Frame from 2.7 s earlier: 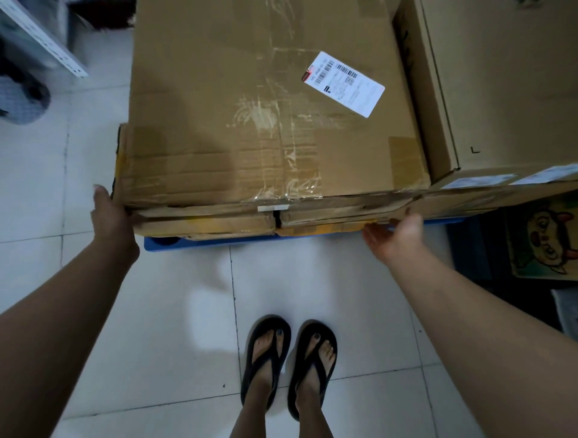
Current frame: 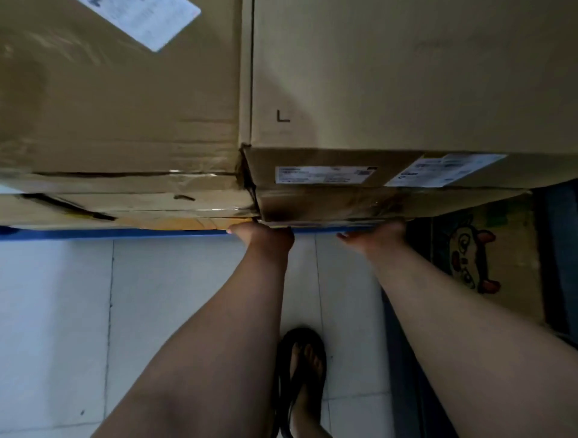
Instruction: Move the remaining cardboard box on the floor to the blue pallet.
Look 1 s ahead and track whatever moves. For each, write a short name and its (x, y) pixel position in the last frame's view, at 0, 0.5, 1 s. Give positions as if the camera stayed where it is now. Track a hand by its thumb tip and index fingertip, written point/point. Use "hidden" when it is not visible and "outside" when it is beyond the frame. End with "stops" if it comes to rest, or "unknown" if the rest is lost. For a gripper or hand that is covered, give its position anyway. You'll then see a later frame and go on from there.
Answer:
large taped cardboard box with white shipping label: (81, 59) (81, 59) (26, 18)
right hand: (389, 207)/(361, 203) (396, 238)/(374, 251) (555, 122)/(486, 168)

